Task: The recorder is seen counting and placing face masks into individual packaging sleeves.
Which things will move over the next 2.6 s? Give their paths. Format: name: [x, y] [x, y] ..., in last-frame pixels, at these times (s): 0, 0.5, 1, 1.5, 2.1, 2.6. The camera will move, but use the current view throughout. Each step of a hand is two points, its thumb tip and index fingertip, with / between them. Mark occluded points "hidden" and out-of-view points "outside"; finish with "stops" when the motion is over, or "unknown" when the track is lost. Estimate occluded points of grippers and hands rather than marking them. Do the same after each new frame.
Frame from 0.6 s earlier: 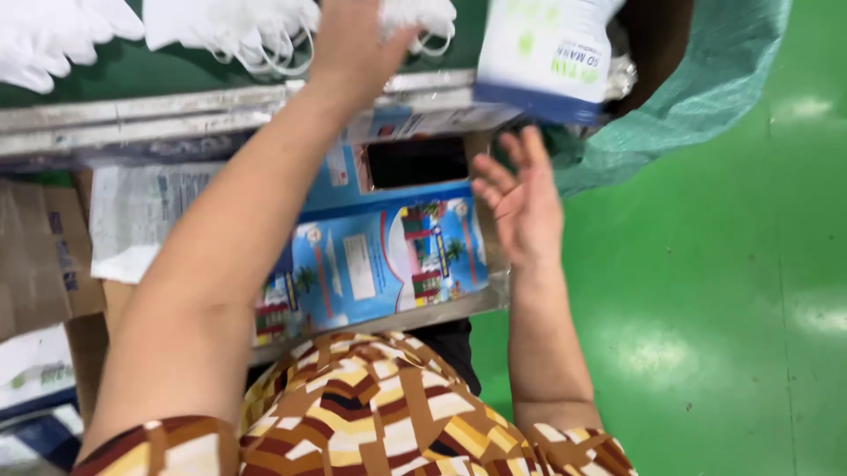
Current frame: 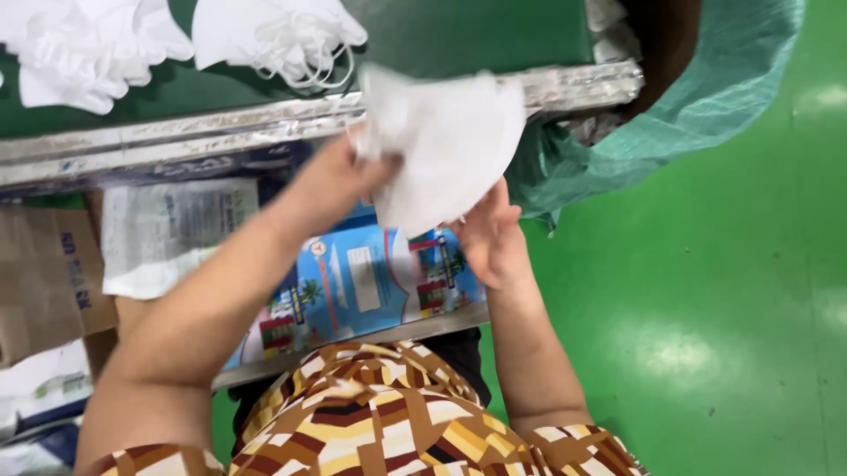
stack of white face masks: [441, 145] [357, 244] [356, 234] [372, 249] [368, 226] [345, 241]
empty white and navy mask sleeve: [185, 233] [185, 233] [185, 233] [185, 233] [182, 222] [235, 226]
left hand: [398, 158]/[402, 128] [340, 267]/[345, 194] [340, 273]/[342, 195] [326, 260]/[342, 207] [282, 222]/[273, 199] [318, 249]/[304, 243]
right hand: [486, 204]/[471, 158] [362, 257]/[367, 213] [354, 268]/[363, 209] [369, 264]/[365, 242] [384, 244]/[373, 215] [345, 251]/[348, 227]

